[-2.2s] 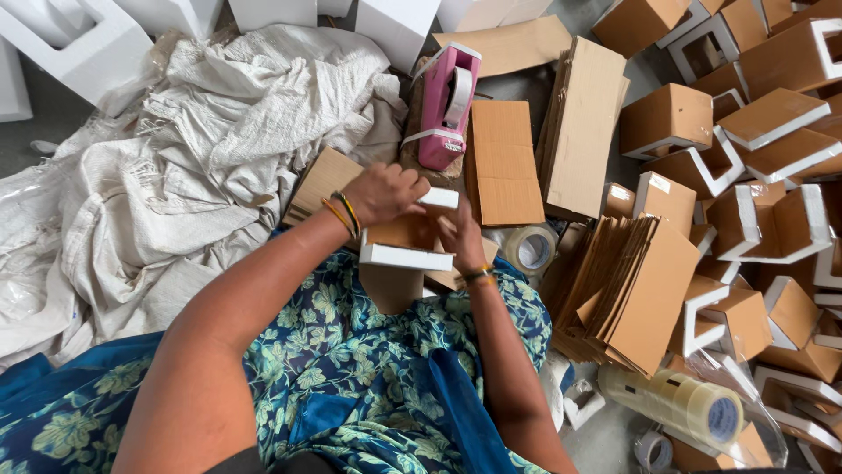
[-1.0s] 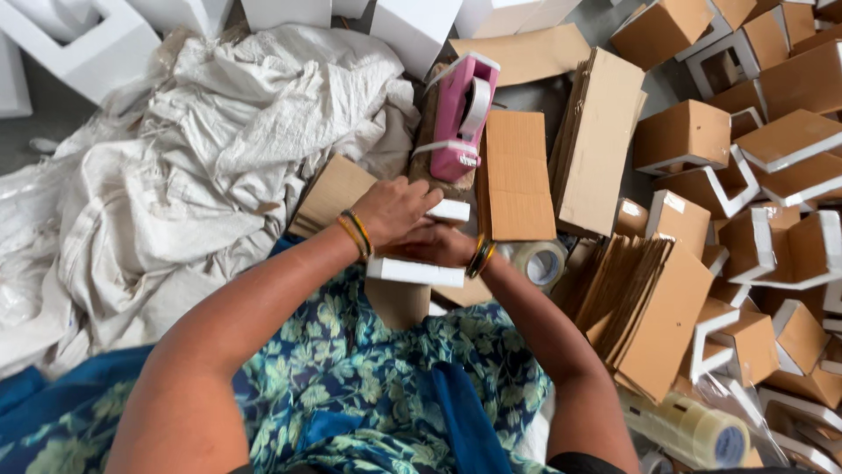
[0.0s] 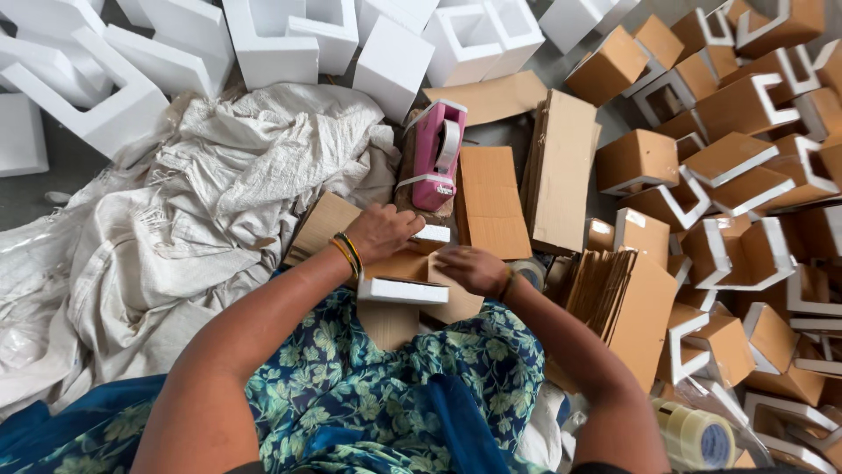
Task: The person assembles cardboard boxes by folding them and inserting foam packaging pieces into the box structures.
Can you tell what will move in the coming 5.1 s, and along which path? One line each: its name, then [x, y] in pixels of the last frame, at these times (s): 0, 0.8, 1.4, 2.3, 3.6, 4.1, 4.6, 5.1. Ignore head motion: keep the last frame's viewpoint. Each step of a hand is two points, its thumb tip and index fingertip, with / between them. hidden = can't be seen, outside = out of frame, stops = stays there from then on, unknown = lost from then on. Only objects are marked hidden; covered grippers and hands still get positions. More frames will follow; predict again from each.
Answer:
U-shaped white foam piece with brown cardboard cover: [408, 266] [399, 252] [398, 254] [401, 267] [424, 252] [412, 255] [420, 261] [425, 264]
left hand: [408, 241]/[414, 224] [416, 228]/[412, 207] [425, 234]/[406, 212] [408, 243]/[409, 222] [397, 248]/[388, 205] [393, 240]/[389, 209] [397, 252]/[392, 230] [440, 185]/[426, 187]
right hand: [449, 271]/[433, 266] [452, 196]/[455, 198] [431, 251]/[422, 249] [427, 226]/[422, 222] [445, 237]/[443, 229] [429, 245]/[432, 222] [431, 243]/[433, 216] [436, 246]/[444, 225]

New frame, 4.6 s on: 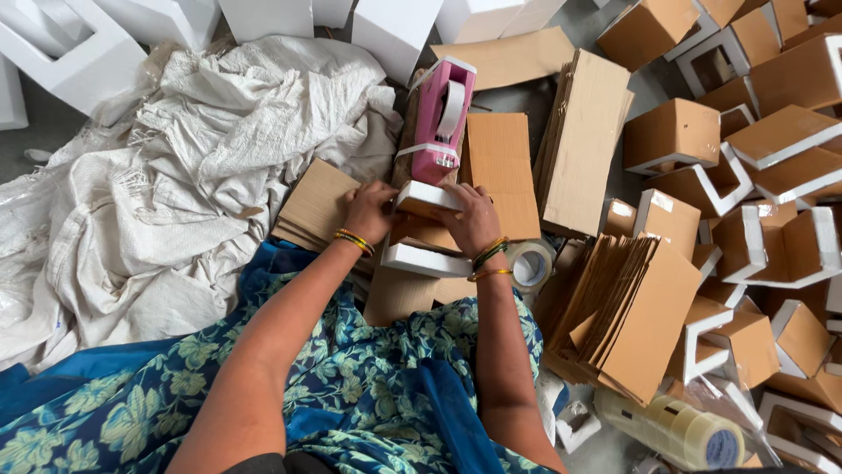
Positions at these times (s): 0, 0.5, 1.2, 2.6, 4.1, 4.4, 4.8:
U-shaped white foam piece with brown cardboard cover: [426, 230] [430, 235] [432, 234] [434, 234] [407, 318] [469, 228] [429, 268]
left hand: [404, 220]/[400, 196] [451, 150]/[437, 151] [426, 222]/[404, 168] [419, 186]/[414, 181] [441, 300]/[450, 268] [307, 218]/[286, 151] [404, 259]/[398, 214]
right hand: [437, 213]/[441, 184] [442, 216]/[453, 194] [442, 214]/[450, 190] [452, 221]/[450, 191] [453, 269]/[451, 237] [492, 244]/[490, 224] [463, 261]/[452, 245]

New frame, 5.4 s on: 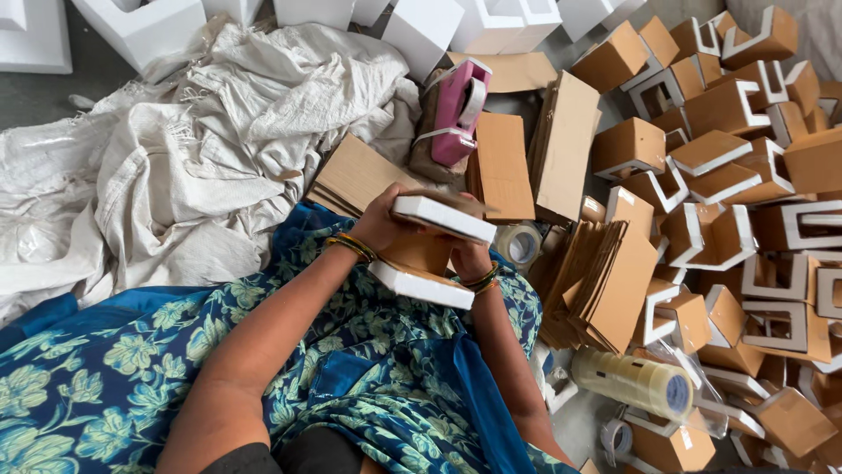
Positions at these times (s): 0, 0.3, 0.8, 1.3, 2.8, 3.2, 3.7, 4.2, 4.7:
U-shaped white foam piece with brown cardboard cover: [429, 248] [425, 239] [417, 225] [419, 223] [424, 213] [424, 213] [420, 214] [411, 217] [411, 212]
left hand: [424, 228]/[418, 195] [410, 211]/[407, 193] [397, 210]/[399, 180] [415, 212]/[406, 156] [422, 162]/[421, 168] [423, 163]/[433, 161] [415, 198]/[418, 177] [425, 196]/[429, 177] [423, 194]/[427, 172]
right hand: [438, 242]/[449, 207] [440, 211]/[438, 189] [428, 224]/[423, 211] [438, 212]/[451, 183] [453, 195]/[459, 188] [452, 197]/[457, 193] [452, 192]/[469, 176] [473, 156]/[465, 153] [440, 204]/[441, 208]

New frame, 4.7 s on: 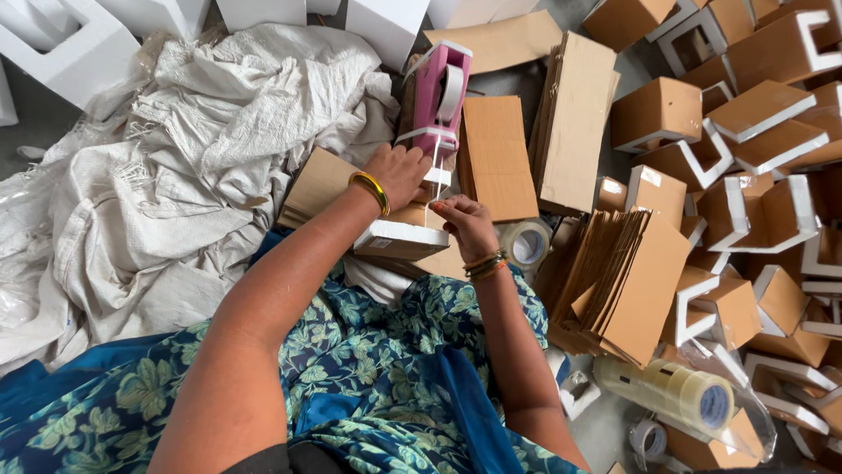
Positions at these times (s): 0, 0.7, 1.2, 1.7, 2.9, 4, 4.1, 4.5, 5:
U-shaped white foam piece with brown cardboard cover: [408, 215] [411, 224] [411, 226] [413, 222] [442, 246] [452, 237] stops
left hand: [420, 193]/[422, 169] [425, 206]/[422, 184] [428, 206]/[423, 183] [414, 183]/[419, 177] [435, 238]/[418, 197] [448, 120]/[421, 140] [454, 127]/[437, 139] [441, 206]/[438, 199] [431, 224]/[408, 175]
right hand: [439, 204]/[441, 208] [450, 160]/[442, 167] [439, 184]/[431, 183] [425, 205]/[420, 189] [460, 236]/[462, 211] [450, 219]/[452, 191] stops

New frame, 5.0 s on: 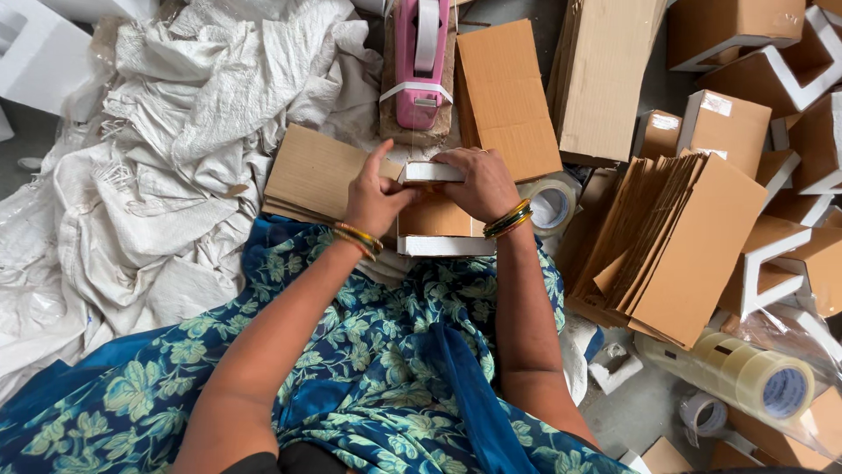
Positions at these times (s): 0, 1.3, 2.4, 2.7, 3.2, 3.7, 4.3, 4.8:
U-shaped white foam piece with brown cardboard cover: [438, 211] [442, 212] [437, 209] [431, 196] [415, 186] [415, 178] [417, 165] [423, 159]
left hand: [417, 194]/[387, 141] [430, 164]/[422, 166] [403, 187]/[406, 156] [407, 170]/[400, 157] [404, 178]/[414, 118] [396, 154]/[393, 99] [397, 137]/[407, 115] [421, 131]/[413, 119]
right hand: [439, 187]/[438, 159] [447, 186]/[437, 159] [460, 188]/[459, 156] [489, 208]/[483, 166] [438, 165]/[435, 123] [444, 166]/[440, 127] [436, 65]/[436, 71] [428, 169]/[423, 175]

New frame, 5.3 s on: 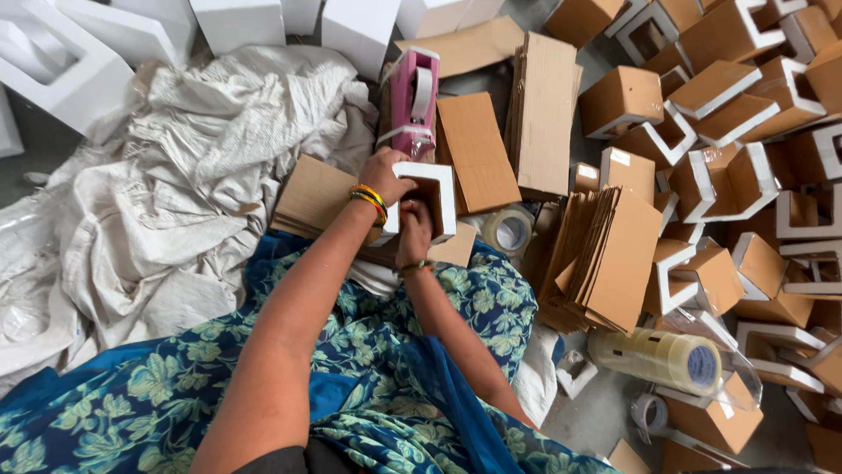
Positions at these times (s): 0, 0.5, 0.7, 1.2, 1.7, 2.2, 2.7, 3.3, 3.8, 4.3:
U-shaped white foam piece with brown cardboard cover: [421, 200] [421, 209] [418, 217] [418, 223] [413, 237] [442, 280] [437, 253] [427, 263] [422, 256] [418, 256]
left hand: [416, 187]/[408, 165] [406, 190]/[408, 170] [404, 198]/[405, 181] [401, 203]/[403, 188] [392, 226]/[391, 196] [412, 296]/[425, 285] [403, 248]/[397, 216] [407, 256]/[396, 234] [412, 246]/[369, 193] [407, 246]/[397, 220]
right hand: [406, 210]/[405, 203] [397, 235]/[393, 219] [435, 209]/[432, 207] [414, 152]/[416, 159] [419, 200]/[421, 186] [453, 237]/[444, 228] [487, 246]/[474, 230] [422, 254]/[420, 239] [416, 252]/[411, 239] [417, 254]/[412, 242]

